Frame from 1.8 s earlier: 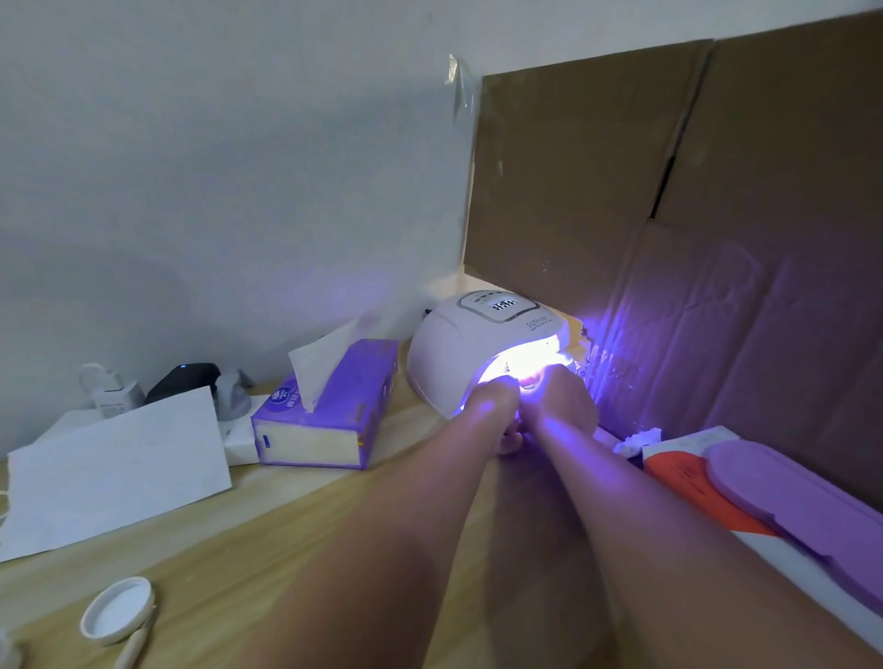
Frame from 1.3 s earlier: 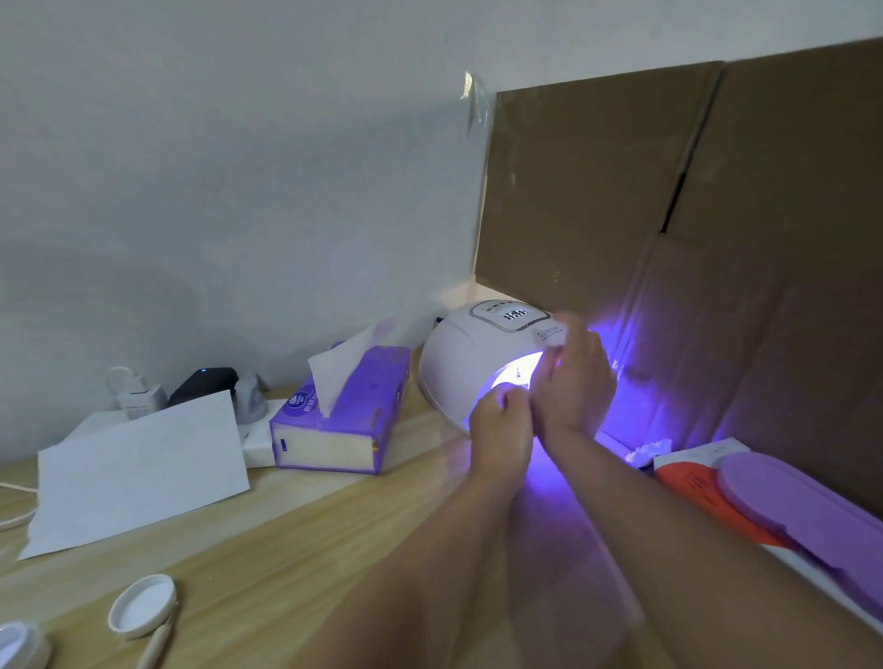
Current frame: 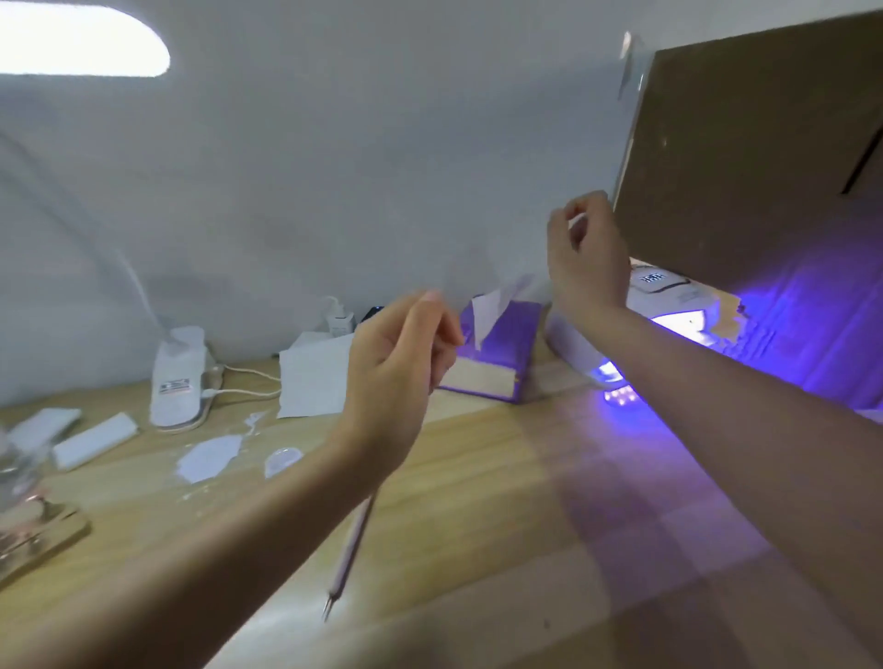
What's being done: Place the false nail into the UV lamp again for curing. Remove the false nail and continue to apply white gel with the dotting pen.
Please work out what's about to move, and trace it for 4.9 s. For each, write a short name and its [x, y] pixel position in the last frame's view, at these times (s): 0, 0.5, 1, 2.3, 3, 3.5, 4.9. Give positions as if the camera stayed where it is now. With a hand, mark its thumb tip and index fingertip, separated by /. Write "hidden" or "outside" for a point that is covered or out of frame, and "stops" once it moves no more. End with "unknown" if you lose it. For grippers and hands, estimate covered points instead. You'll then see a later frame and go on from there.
white dotting pen: [352, 548] [352, 548] [352, 548] [352, 548] [407, 463] [440, 387] [341, 388]
pink false nail on metal holder: hidden hidden hidden hidden hidden [318, 520] [313, 557]
wooden false nail stand: [44, 549] [44, 549] [44, 549] hidden hidden [303, 534] [263, 549]
left hand: [434, 296]/[452, 349] [194, 466]/[219, 537] [211, 517]/[235, 490] [155, 515]/[207, 480] [338, 529]/[383, 457] [318, 508]/[329, 479] [305, 563]/[312, 568]
right hand: [558, 211]/[554, 221] [345, 360]/[350, 398] [302, 457]/[306, 501] [317, 466]/[359, 508] [381, 459]/[382, 502] [354, 395]/[380, 413] [242, 410]/[295, 427]

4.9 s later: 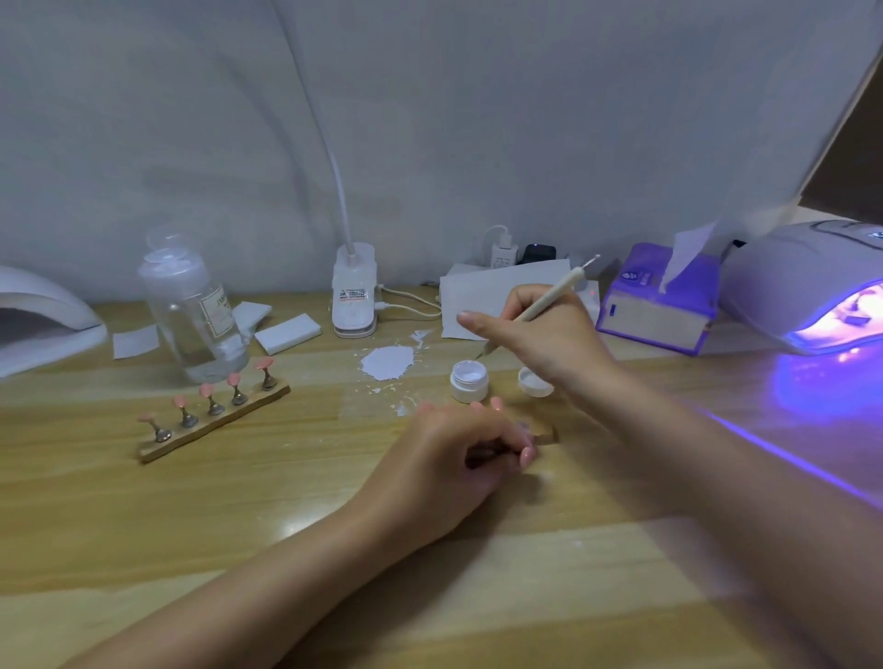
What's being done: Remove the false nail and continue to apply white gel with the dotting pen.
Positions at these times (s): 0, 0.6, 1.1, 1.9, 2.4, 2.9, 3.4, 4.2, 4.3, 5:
white dotting pen: [538, 306] [502, 315] [524, 322] [634, 405] stops
left hand: [517, 460]/[529, 464] [515, 455]/[529, 460] [514, 451]/[521, 463] [517, 450]/[533, 444] [515, 451]/[529, 448] [517, 452]/[531, 449] [516, 452]/[530, 447] [516, 450]/[536, 448] [515, 451]/[534, 448] [517, 462]/[524, 458]
right hand: [455, 310]/[509, 332] [464, 339]/[486, 348] [465, 324]/[500, 348] [517, 389]/[560, 422] [513, 400]/[557, 428] [509, 398]/[555, 428] [508, 399]/[555, 428] [510, 399]/[557, 429] [510, 400]/[554, 431] [515, 397]/[561, 432]

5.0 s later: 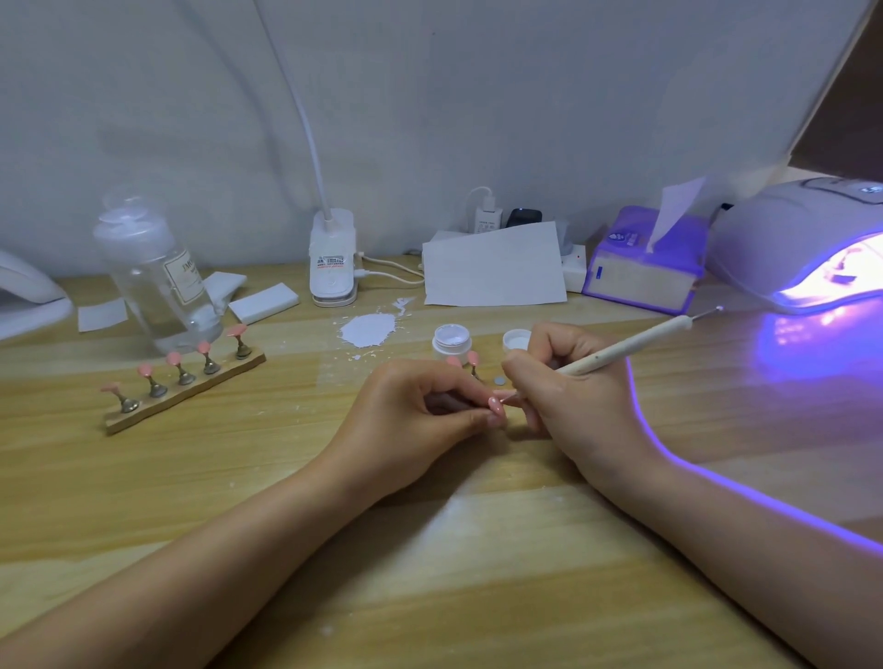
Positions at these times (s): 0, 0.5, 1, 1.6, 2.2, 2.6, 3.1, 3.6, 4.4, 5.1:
left hand: [500, 421]/[507, 414] [495, 418]/[503, 415] [496, 418]/[502, 416] [496, 419]/[502, 417] [497, 420]/[503, 419] [496, 418]/[502, 416] [497, 417]/[506, 415] [501, 414]/[509, 414] [499, 415]/[509, 414] [505, 403]/[519, 393]
right hand: [496, 353]/[544, 386] [491, 361]/[537, 387] [488, 360]/[531, 389] [487, 358]/[534, 392] [491, 361]/[533, 388] [491, 359]/[534, 391] [495, 353]/[541, 381] [488, 358]/[535, 390] [481, 359]/[540, 392] [504, 311]/[532, 334]

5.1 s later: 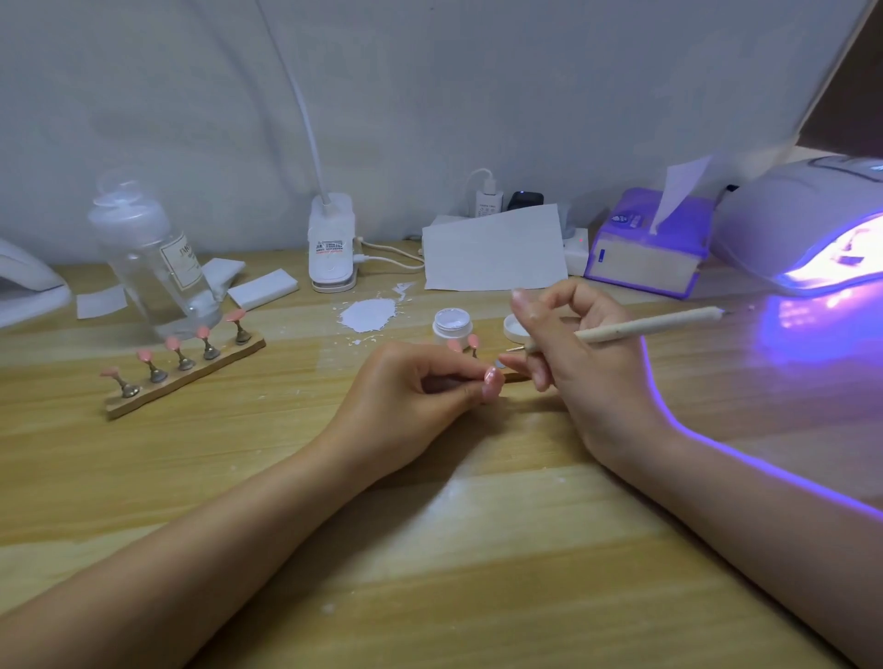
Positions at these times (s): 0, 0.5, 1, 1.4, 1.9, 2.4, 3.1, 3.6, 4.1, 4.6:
white dotting pen: [618, 331] [604, 342] [601, 340] [599, 339] [598, 339] [599, 340] [598, 339] [597, 340] [619, 330] [603, 340]
right hand: [504, 292]/[533, 315] [485, 340]/[542, 356] [485, 345]/[536, 356] [486, 347]/[534, 359] [485, 348]/[533, 360] [486, 350]/[534, 362] [486, 350]/[534, 362] [487, 351]/[536, 360] [506, 301]/[555, 340] [483, 333]/[541, 349]

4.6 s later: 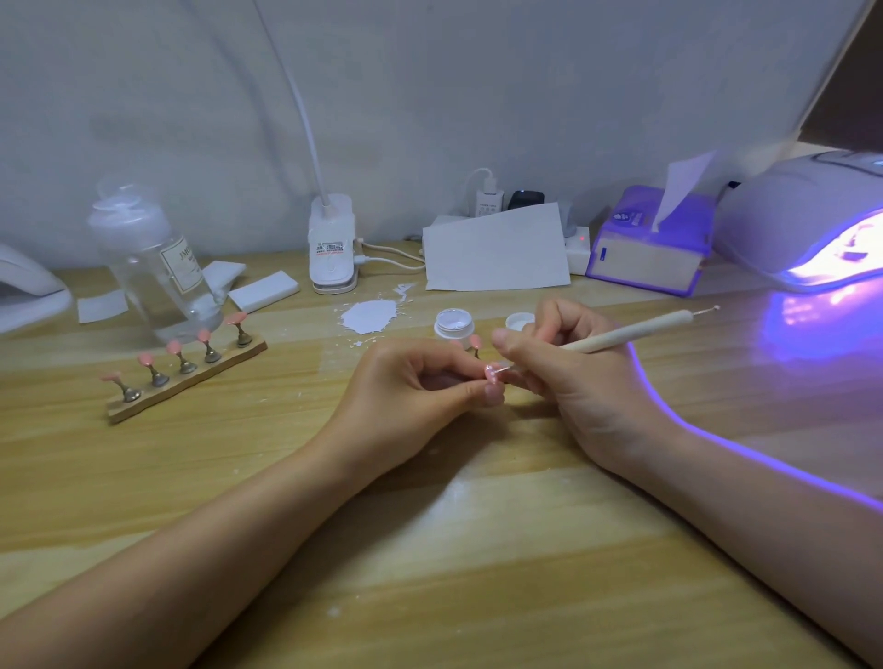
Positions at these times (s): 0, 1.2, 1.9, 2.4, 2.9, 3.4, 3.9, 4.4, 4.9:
white dotting pen: [607, 339] [600, 335] [600, 337] [628, 332] [586, 366] [575, 373] [583, 348] [574, 354] [554, 373]
pink false nail on metal holder: [491, 372] [491, 376] [491, 375] [493, 375] [480, 348] [485, 346] [501, 324] [504, 352] [480, 359]
wooden false nail stand: hidden hidden hidden [466, 380] [466, 380] [466, 380] [466, 380] [458, 379] [441, 384]
left hand: [505, 389]/[508, 382] [501, 394]/[504, 388] [502, 393]/[507, 386] [503, 390]/[505, 387] [498, 368]/[503, 358] [499, 361]/[517, 352] [471, 344]/[442, 284] [452, 383]/[432, 328] [436, 380]/[429, 353]
right hand: [485, 333]/[544, 349] [490, 349]/[545, 358] [491, 349]/[544, 356] [507, 297]/[552, 331] [471, 354]/[508, 323] [474, 354]/[505, 325] [491, 329]/[526, 304] [495, 350]/[512, 326] [477, 373]/[498, 348]

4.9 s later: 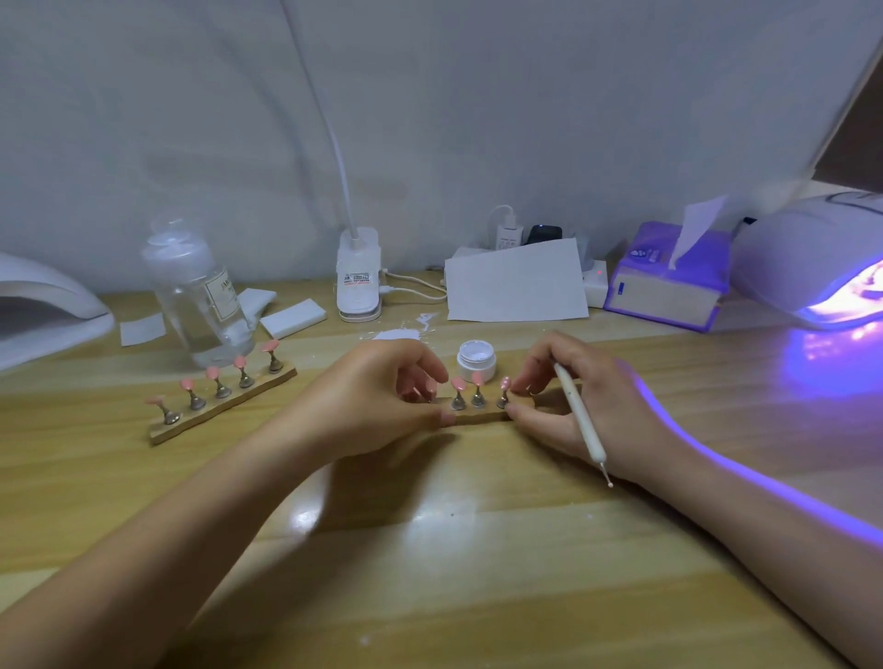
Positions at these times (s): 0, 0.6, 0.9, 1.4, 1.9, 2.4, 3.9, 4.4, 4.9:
white dotting pen: [577, 408] [573, 406] [576, 405] [595, 382] [565, 284] [501, 296] [632, 378] stops
pink false nail on metal holder: [477, 386] [478, 381] [491, 371] [514, 419] [507, 415] [506, 415] [524, 430] stops
left hand: [461, 412]/[454, 385] [491, 392]/[483, 388] [490, 370]/[490, 375] [522, 431]/[533, 436] [525, 415]/[530, 423] [520, 419]/[525, 430] [521, 430]/[530, 428] stops
right hand: [500, 406]/[522, 383] [496, 404]/[518, 388] [499, 400]/[520, 387] [534, 370]/[532, 352] [491, 274]/[514, 308] [468, 309]/[488, 321] [519, 389]/[557, 407] [514, 387]/[551, 404] [514, 389]/[548, 405]

